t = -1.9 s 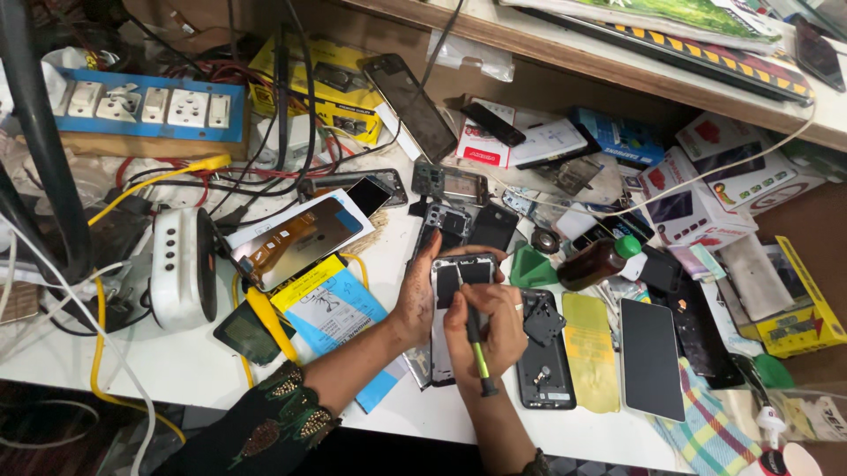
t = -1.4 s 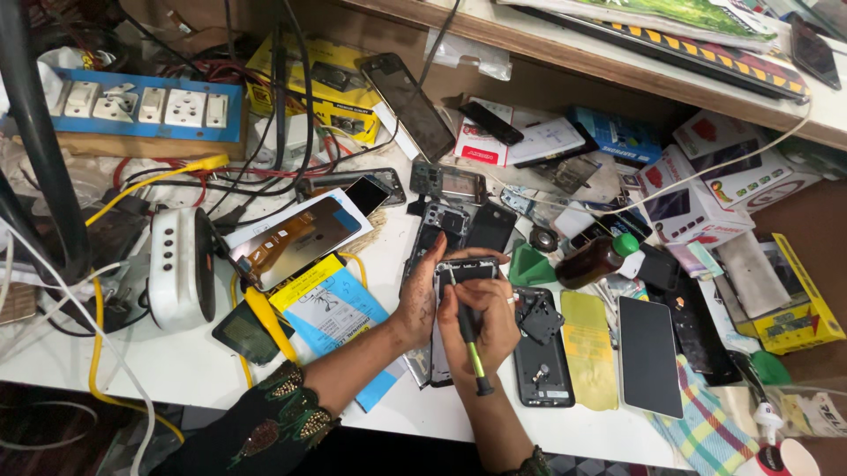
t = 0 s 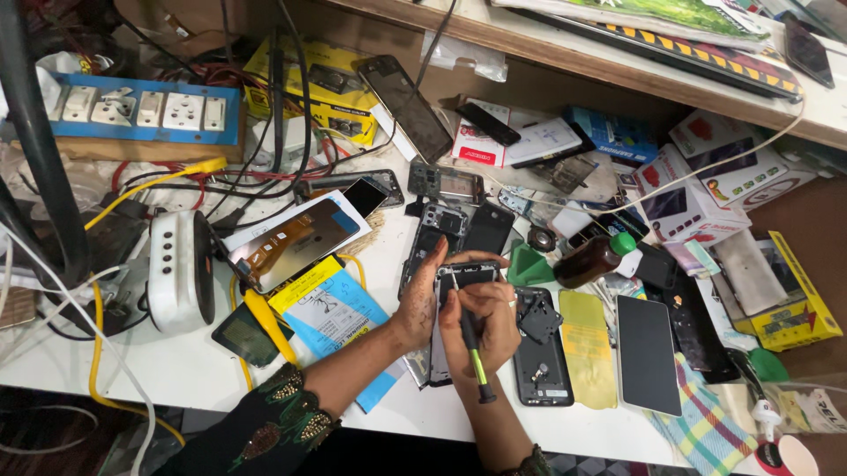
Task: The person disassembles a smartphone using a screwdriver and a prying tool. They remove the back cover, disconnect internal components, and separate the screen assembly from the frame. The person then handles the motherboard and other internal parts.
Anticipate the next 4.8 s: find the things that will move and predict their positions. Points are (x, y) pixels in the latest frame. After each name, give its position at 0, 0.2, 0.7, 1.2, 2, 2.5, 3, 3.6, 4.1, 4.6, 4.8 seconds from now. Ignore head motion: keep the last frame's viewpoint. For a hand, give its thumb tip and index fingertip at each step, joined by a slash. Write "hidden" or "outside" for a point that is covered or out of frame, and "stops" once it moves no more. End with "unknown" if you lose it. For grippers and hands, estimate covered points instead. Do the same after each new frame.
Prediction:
phone mid-frame, silver with black patch: (462, 324) (463, 324) (462, 323) (461, 323) (459, 318) (460, 319) (461, 320) (461, 320) (461, 319) (438, 288) (458, 281)
black and green screwdriver: (472, 344) (470, 342) (464, 343) (475, 343) (496, 341) (494, 336) (501, 334) (499, 332) (507, 330) (492, 317) (521, 312)
left hand: (439, 234)/(499, 262) (440, 234)/(501, 264) (440, 234)/(498, 264) (440, 235)/(500, 263) (423, 229)/(493, 256) (429, 237)/(491, 257) (437, 238)/(494, 260) (436, 237)/(491, 258) (434, 238)/(488, 258) (390, 212)/(451, 210) (389, 210)/(464, 204)
right hand: (449, 294)/(463, 300) (449, 294)/(461, 300) (443, 298)/(456, 301) (453, 292)/(469, 304) (479, 291)/(488, 293) (474, 287)/(484, 290) (480, 285)/(491, 287) (478, 282)/(488, 285) (490, 284)/(499, 282) (464, 278)/(469, 285) (487, 280)/(494, 277)

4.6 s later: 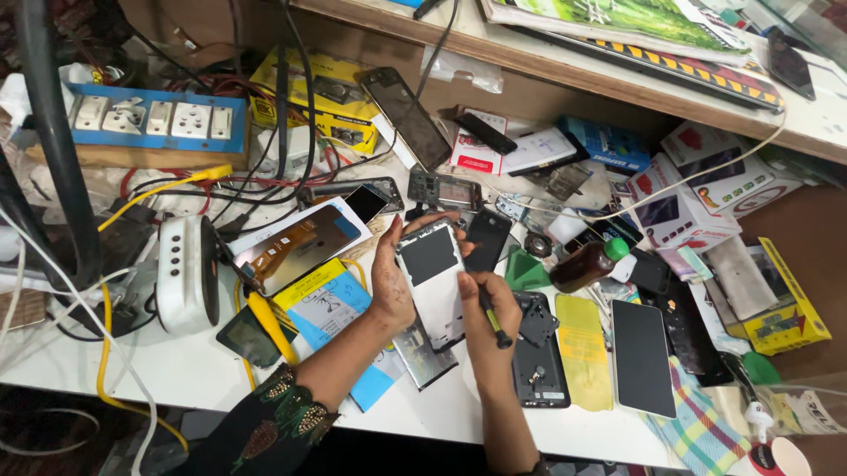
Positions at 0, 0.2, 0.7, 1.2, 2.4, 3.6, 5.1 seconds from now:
phone mid-frame, silver with black patch: (438, 287) (457, 280) (458, 311) (460, 282) stops
black and green screwdriver: (490, 315) (518, 309) (511, 288) (487, 363) (457, 363) (453, 361) (450, 363)
left hand: (392, 215)/(450, 213) (391, 213)/(462, 207) (471, 256)/(509, 289) (459, 240)/(504, 259) (463, 252)/(507, 265) stops
right hand: (462, 277)/(467, 285) (485, 279)/(491, 276) (494, 274)/(489, 249) (445, 331)/(454, 324) (414, 336)/(424, 331) stops

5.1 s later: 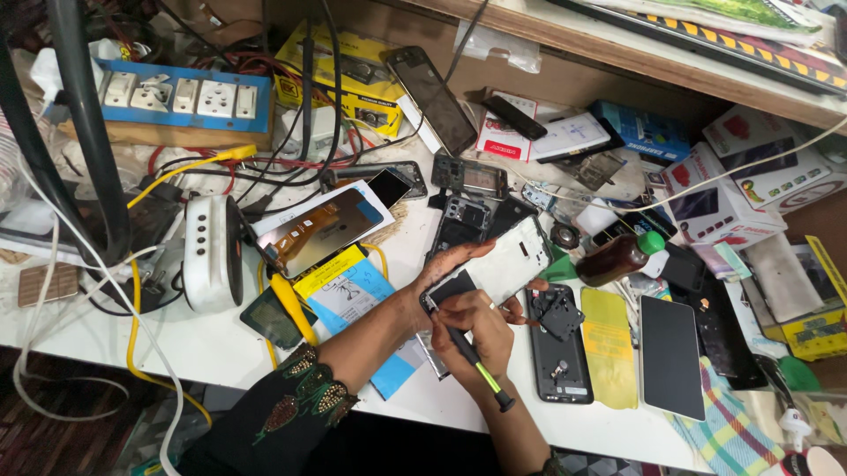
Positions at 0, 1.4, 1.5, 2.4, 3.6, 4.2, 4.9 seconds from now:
black and green screwdriver: (472, 358) (474, 359) (476, 360) (465, 347) (487, 374) (483, 359) (499, 351)
left hand: (490, 241)/(537, 260) (489, 243)/(534, 259) (488, 243)/(534, 261) (490, 245)/(520, 268) (482, 233)/(529, 249) (488, 240)/(540, 263) (490, 250)/(510, 272)
right hand: (434, 321)/(446, 321) (434, 329)/(443, 323) (433, 329)/(443, 323) (442, 310)/(434, 293) (456, 327)/(458, 315) (445, 318)/(455, 315) (464, 307)/(475, 303)

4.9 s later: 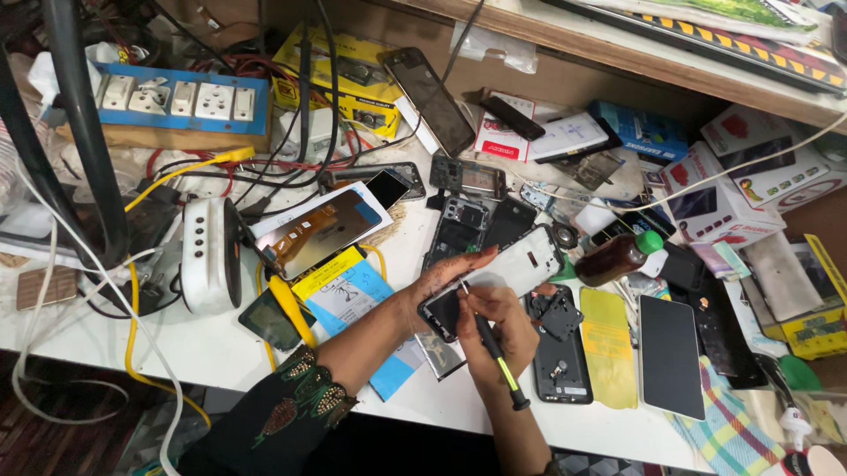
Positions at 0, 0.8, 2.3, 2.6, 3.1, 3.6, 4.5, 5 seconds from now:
right hand: (462, 308)/(472, 304) (472, 302)/(482, 302) (473, 311)/(474, 298) (477, 317)/(477, 301) stops

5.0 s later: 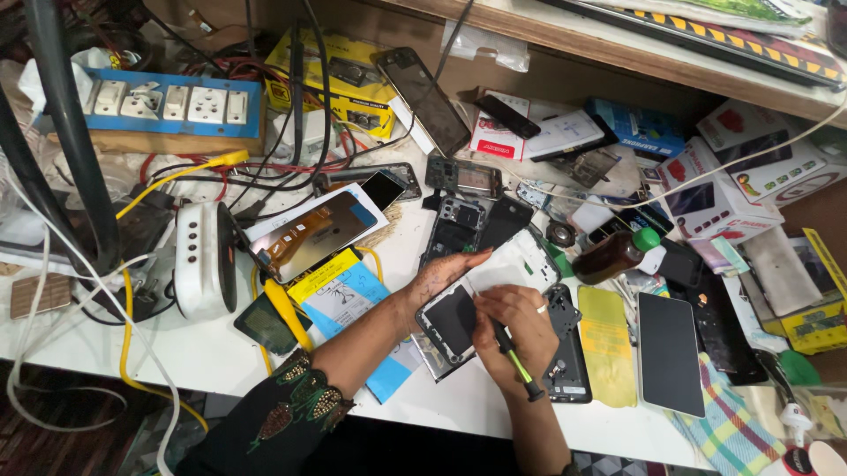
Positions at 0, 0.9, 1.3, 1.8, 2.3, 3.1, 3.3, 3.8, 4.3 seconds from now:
black and green screwdriver: (507, 346) (501, 346) (504, 345) (519, 352) (522, 351) (532, 347) (532, 347) (543, 342) (557, 336)
left hand: (473, 254)/(497, 264) (478, 253)/(501, 269) (468, 254)/(492, 256) (479, 260)/(499, 261) (483, 262)/(505, 273) (492, 265)/(507, 283) (494, 264)/(507, 283) (498, 264)/(512, 296) (501, 270)/(514, 302)
right hand: (478, 317)/(478, 303) (474, 315)/(477, 301) (484, 309)/(488, 297) (497, 302)/(505, 301) (492, 303)/(506, 307) (507, 298)/(517, 301) (506, 297)/(516, 301) (520, 295)/(530, 296) (538, 288)/(549, 288)

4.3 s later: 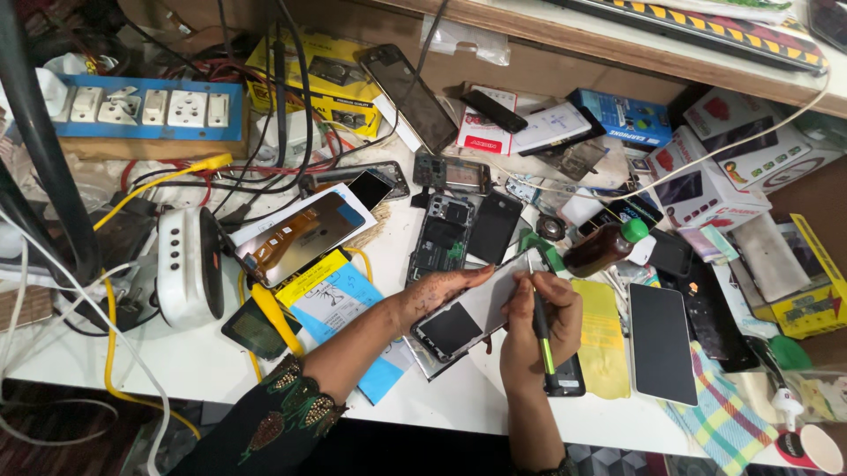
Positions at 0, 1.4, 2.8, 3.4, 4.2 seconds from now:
phone mid-frame, silver with black patch: (483, 303) (483, 303) (460, 293) (463, 308) (465, 306)
black and green screwdriver: (543, 333) (555, 328) (483, 341) (490, 315) (466, 339)
left hand: (487, 269)/(502, 300) (481, 271)/(499, 278) (416, 206)/(481, 231) (417, 213)/(480, 247) (423, 223)/(484, 253)
right hand: (523, 286)/(533, 286) (541, 282)/(548, 283) (444, 347)/(491, 299) (463, 290)/(471, 276) (441, 304)/(454, 301)

